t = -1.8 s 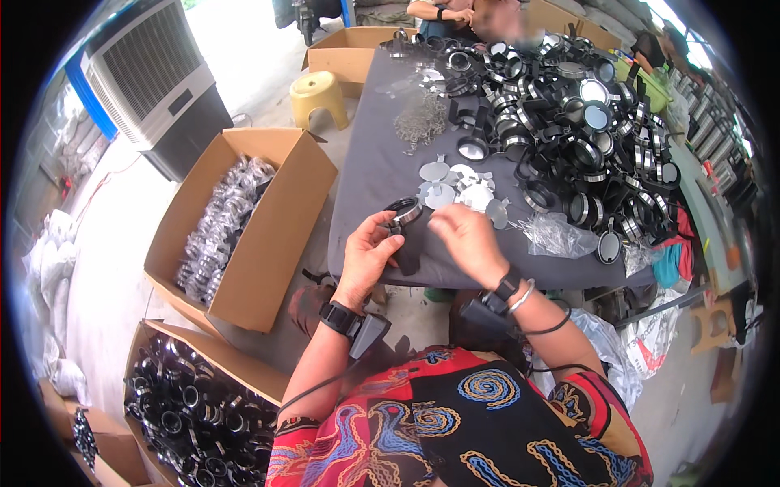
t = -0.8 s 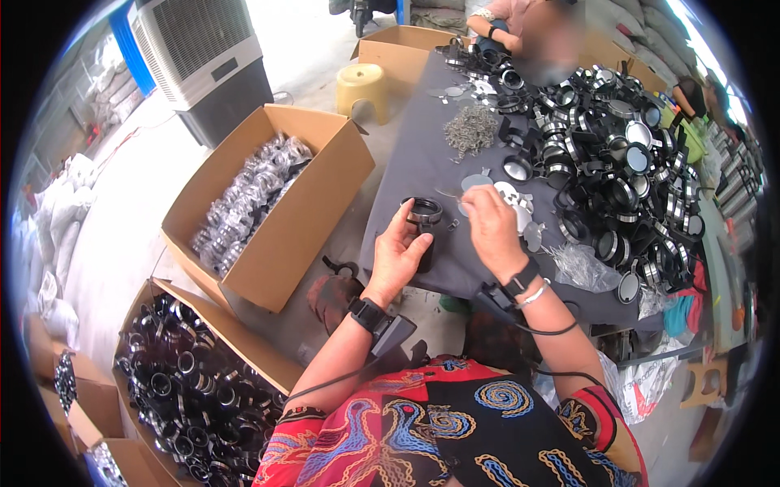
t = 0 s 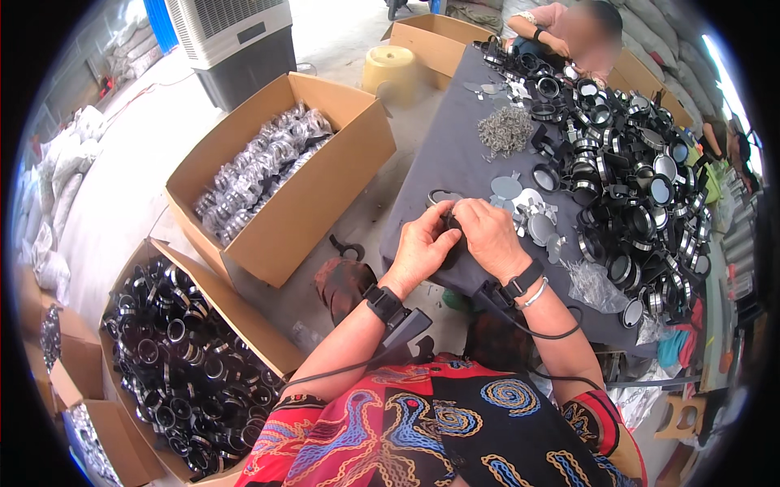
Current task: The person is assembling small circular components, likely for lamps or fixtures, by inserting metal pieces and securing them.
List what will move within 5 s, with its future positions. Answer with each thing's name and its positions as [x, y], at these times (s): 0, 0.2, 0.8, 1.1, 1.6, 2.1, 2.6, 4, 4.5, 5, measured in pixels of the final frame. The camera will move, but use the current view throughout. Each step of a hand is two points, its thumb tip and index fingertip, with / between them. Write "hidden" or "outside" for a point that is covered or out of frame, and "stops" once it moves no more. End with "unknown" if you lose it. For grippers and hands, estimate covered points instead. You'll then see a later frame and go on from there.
left hand: [457, 233]/[453, 206] [457, 232]/[455, 209] [445, 215]/[449, 206] stops
right hand: [465, 221]/[463, 215] [466, 223]/[465, 216] [483, 222]/[487, 218] [485, 228]/[488, 225] [484, 227]/[486, 226] [464, 217]/[468, 216] [489, 231]/[492, 230] [463, 222]/[461, 216] [461, 222]/[460, 217] [452, 210]/[468, 203]

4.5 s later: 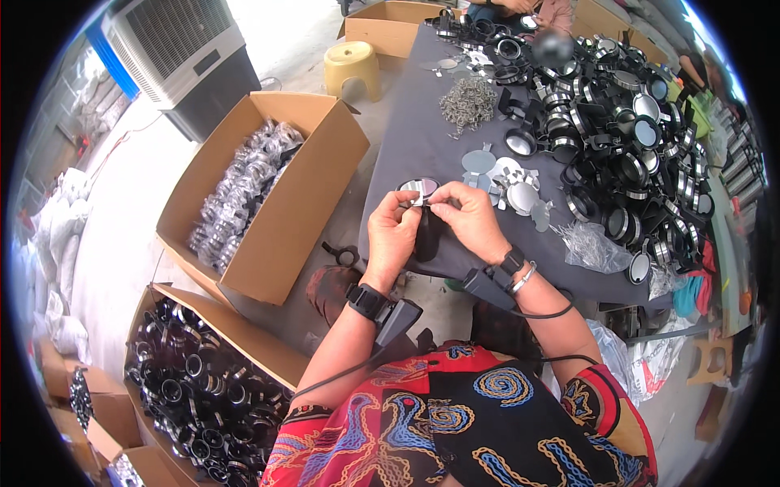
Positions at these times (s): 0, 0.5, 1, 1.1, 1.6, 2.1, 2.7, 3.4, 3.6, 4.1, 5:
black ring with handle and steel band: [419, 198] [418, 191] [421, 193] [417, 192] [429, 205] [425, 207] [412, 210] [488, 196] [623, 108] hidden hidden
round metal lid with tab: [419, 187] [417, 184] [419, 185] [416, 183] [429, 197] [424, 198] [453, 192] [491, 184] [625, 99] hidden hidden
small black hand tool: hidden hidden hidden hidden [460, 215] [435, 205] hidden hidden hidden [517, 195] hidden
black handled ring with bluish lid: [646, 134] [646, 134] [646, 134] [646, 134] [646, 134] [646, 134] [646, 134] [646, 134] [646, 134] [646, 134] [635, 105]
left hand: [416, 207]/[418, 198] [415, 203]/[418, 195] [412, 203]/[400, 191] [410, 202]/[395, 192] [410, 204]/[407, 208] [410, 209]/[410, 215] [411, 218]/[401, 214] [455, 222]/[453, 215] [424, 215]/[426, 213] [254, 252]/[257, 246] [237, 330]/[238, 325]
right hand: [435, 207]/[433, 202] [424, 197]/[440, 186] [460, 208]/[454, 202] [467, 216]/[460, 209] [458, 227]/[458, 218] [428, 213]/[430, 199] [416, 207]/[421, 196] [498, 203]/[496, 197] [625, 115]/[624, 110] [509, 203]/[509, 196] [638, 104]/[640, 103]

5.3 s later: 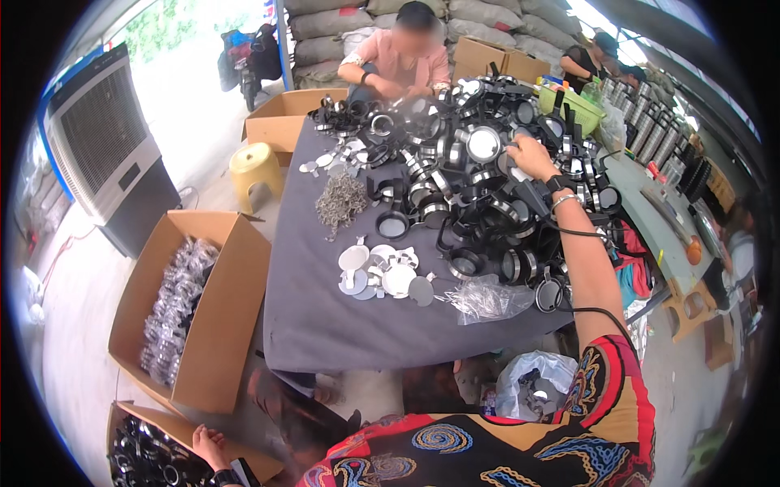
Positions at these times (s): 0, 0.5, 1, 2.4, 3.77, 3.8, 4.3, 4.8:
black handled ring with bluish lid: [520, 140] [557, 121] [550, 128] hidden hidden hidden hidden hidden
left hand: [201, 428]/[202, 424] [196, 429]/[202, 431] [193, 425]/[194, 421] [192, 444]/[199, 448] [200, 423]/[202, 422] [201, 422]/[203, 421] [190, 458]/[188, 454] outside
right hand: [507, 149]/[514, 145] [553, 120]/[560, 123] [539, 142]/[546, 149] [528, 117]/[531, 124] [506, 161]/[510, 164] [511, 158]/[512, 162] [543, 108]/[537, 112] [415, 264]/[408, 268]

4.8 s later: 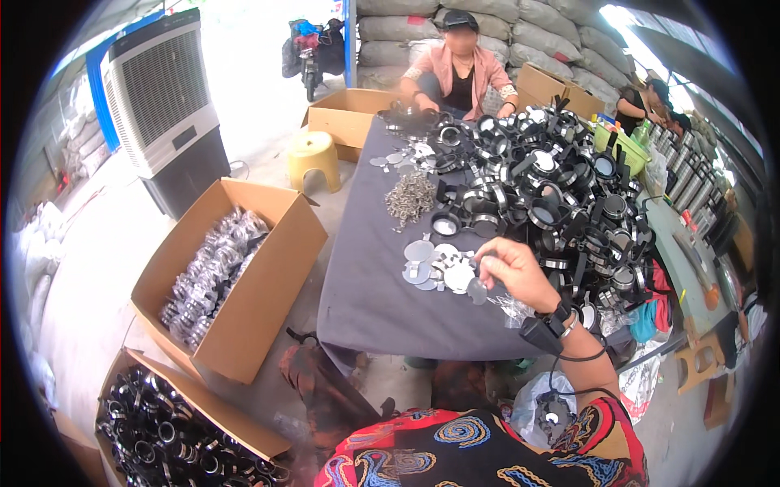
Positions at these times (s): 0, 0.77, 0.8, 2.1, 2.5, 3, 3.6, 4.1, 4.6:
black ring with handle and steel band: hidden hidden hidden [324, 317] [370, 292] [367, 283] stops
small black hand tool: [485, 256] [466, 278] [469, 278] hidden hidden hidden hidden hidden hidden
left hand: [219, 476]/[220, 472] outside outside [291, 290]/[301, 311] [372, 304]/[362, 282] [368, 305]/[360, 282] [368, 300]/[358, 276] [375, 304]/[349, 269] [375, 302]/[366, 279]
right hand: [485, 258]/[477, 261] [467, 283]/[461, 284] [467, 284]/[461, 285] [368, 355]/[363, 345] [381, 323]/[390, 328] [416, 276]/[419, 274] [410, 314]/[414, 310] [374, 278]/[378, 274] [378, 291]/[374, 288]

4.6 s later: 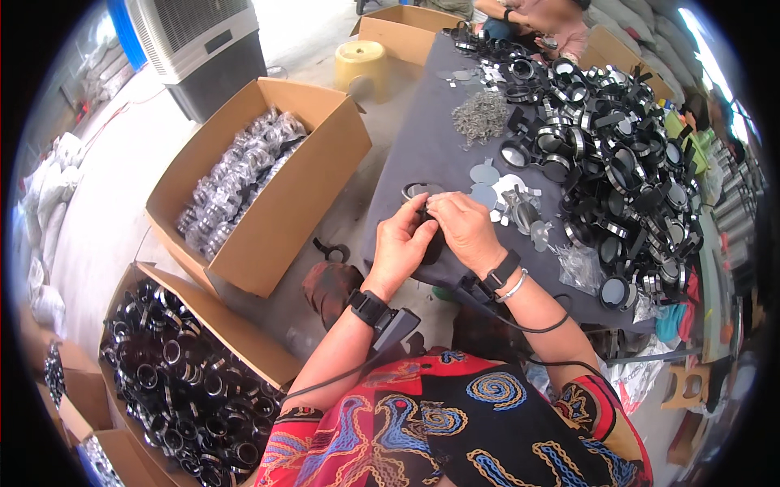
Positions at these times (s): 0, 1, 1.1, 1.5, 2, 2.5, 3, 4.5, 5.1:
tangled bunch of small metal springs: [480, 116] [473, 125] [471, 124] [464, 123] [450, 125] [458, 122] stops
left hand: [431, 224]/[426, 196] [425, 218]/[425, 206] [423, 219]/[424, 207] [425, 216]/[425, 203] [422, 219]/[424, 205] [423, 217]/[426, 205] [424, 219]/[425, 206] [422, 211]/[427, 202] [409, 215]/[413, 204]
right hand: [439, 213]/[437, 208] [482, 110]/[472, 103] [480, 107]/[473, 103] [486, 105]/[474, 94] [474, 102]/[463, 88] [501, 114]/[501, 115] [494, 138]/[494, 140] [438, 211]/[441, 208] [442, 221]/[444, 220]

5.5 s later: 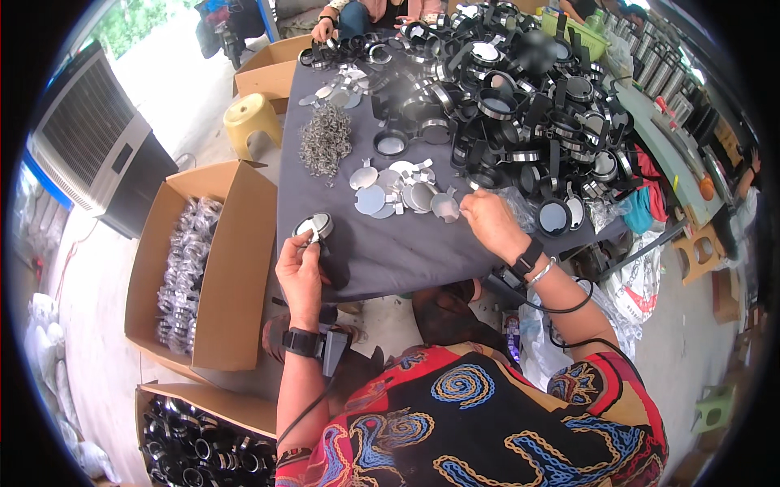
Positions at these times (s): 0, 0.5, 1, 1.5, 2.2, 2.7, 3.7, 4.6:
small black hand tool: hidden hidden [428, 214] [355, 227] [344, 230] [340, 230] [337, 227] hidden
left hand: [313, 244]/[315, 233] [328, 250]/[326, 243] [321, 245]/[321, 235] [319, 247]/[319, 238] [315, 251]/[315, 239] [311, 248]/[313, 237] [312, 245]/[312, 235] [312, 247]/[308, 248]
right hand: [467, 211]/[468, 211] [468, 217]/[470, 217] [421, 219]/[417, 212] [338, 232]/[338, 231] [329, 235]/[330, 236] [327, 234]/[331, 239] [320, 235]/[322, 237] [369, 237]/[357, 228]

